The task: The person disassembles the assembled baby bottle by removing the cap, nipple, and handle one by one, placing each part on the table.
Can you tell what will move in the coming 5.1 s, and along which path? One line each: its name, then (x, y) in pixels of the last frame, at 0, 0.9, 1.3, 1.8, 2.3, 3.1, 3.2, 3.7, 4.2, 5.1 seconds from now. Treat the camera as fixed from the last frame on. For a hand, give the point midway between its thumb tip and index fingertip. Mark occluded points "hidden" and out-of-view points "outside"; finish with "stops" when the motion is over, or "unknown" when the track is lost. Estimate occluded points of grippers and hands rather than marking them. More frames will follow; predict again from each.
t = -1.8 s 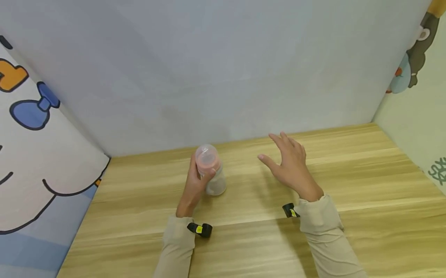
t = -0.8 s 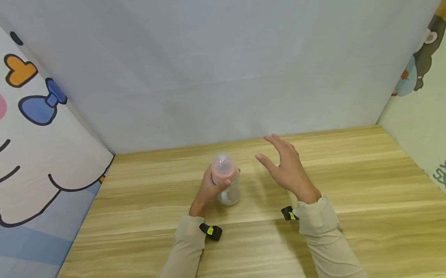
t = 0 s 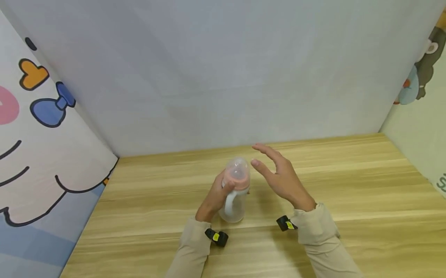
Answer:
baby bottle with white handles: (235, 201) (243, 203) (244, 205) (246, 206) (246, 207) (247, 208) (247, 208) (248, 211) (249, 211) (246, 213)
clear dome bottle cap: (238, 168) (244, 167) (247, 168) (250, 170) (251, 171) (254, 173) (254, 173) (258, 178) (259, 177) (252, 172)
nipple with pink screw ring: (237, 178) (244, 177) (246, 179) (249, 181) (250, 182) (252, 184) (252, 183) (255, 188) (257, 187) (250, 184)
left hand: (235, 175) (240, 174) (242, 175) (246, 177) (246, 178) (248, 180) (249, 180) (257, 181) (255, 179) (246, 182)
right hand: (248, 153) (241, 155) (242, 157) (243, 159) (243, 162) (247, 162) (245, 163) (248, 167) (247, 165) (239, 164)

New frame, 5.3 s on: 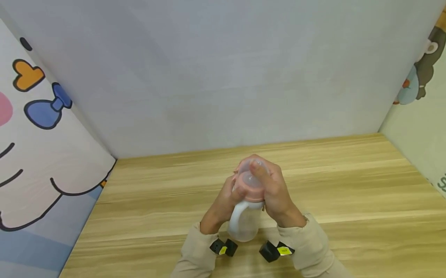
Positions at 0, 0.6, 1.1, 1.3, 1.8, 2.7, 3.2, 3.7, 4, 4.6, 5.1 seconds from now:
clear dome bottle cap: (252, 173) (252, 173) (254, 175) (255, 174) (255, 173) (261, 170) (263, 167) (265, 166) (267, 164) (278, 158) (286, 154)
nipple with pink screw ring: (250, 186) (251, 187) (257, 193) stops
left hand: (247, 184) (247, 185) (251, 186) (253, 185) (253, 185) (251, 187) (253, 183) (254, 181) (255, 181) (255, 189) (255, 189)
right hand: (240, 166) (240, 166) (245, 163) (247, 163) (248, 161) (254, 156) (258, 152) (261, 148) (262, 148) (274, 146) (282, 139)

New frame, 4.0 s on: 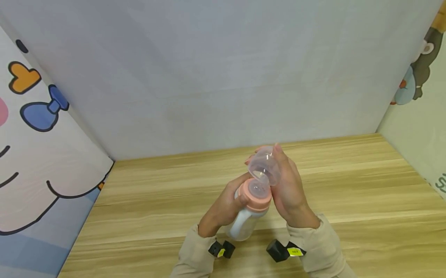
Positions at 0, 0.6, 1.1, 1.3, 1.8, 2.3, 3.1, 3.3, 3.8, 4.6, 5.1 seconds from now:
clear dome bottle cap: (265, 164) (275, 159) (284, 155) (292, 151) (307, 146) (313, 145) (326, 144) (325, 144) (325, 144) (321, 148) (320, 150)
right hand: (259, 149) (272, 147) (280, 140) (284, 137) (302, 132) (307, 135) (318, 134) (316, 134) (315, 136) (310, 140) (311, 142)

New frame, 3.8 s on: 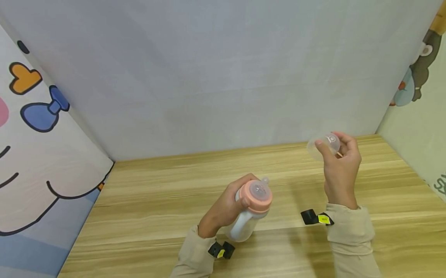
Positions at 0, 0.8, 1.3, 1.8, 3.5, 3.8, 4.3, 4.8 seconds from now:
clear dome bottle cap: (324, 145) (321, 149) (320, 151) (317, 154) (314, 162) (313, 164) (311, 166) (309, 169)
right hand: (314, 137) (310, 141) (310, 143) (309, 145) (304, 154) (303, 156) (301, 158) (300, 160)

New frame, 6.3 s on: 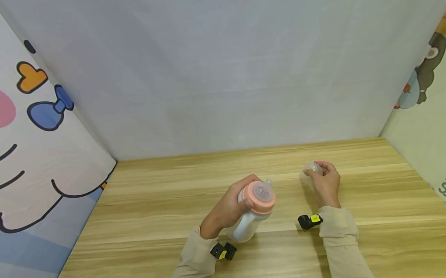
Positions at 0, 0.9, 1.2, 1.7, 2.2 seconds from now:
right hand: (301, 165) (303, 165) (303, 165) (302, 160) (301, 153)

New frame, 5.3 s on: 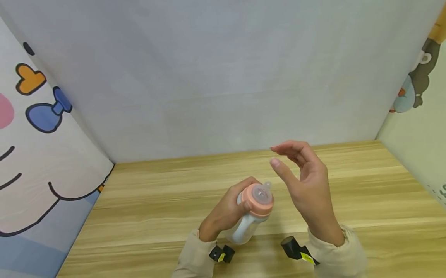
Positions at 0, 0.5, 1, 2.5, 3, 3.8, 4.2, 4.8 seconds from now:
nipple with pink screw ring: (259, 198) (258, 196) (254, 194) (255, 193) (258, 200) (250, 193) stops
left hand: (253, 194) (253, 192) (245, 181) (252, 181) (255, 194) (241, 182) (238, 179) (238, 178)
right hand: (270, 153) (258, 159) (243, 166) (234, 187) (237, 197) (244, 184) (249, 178) (245, 179)

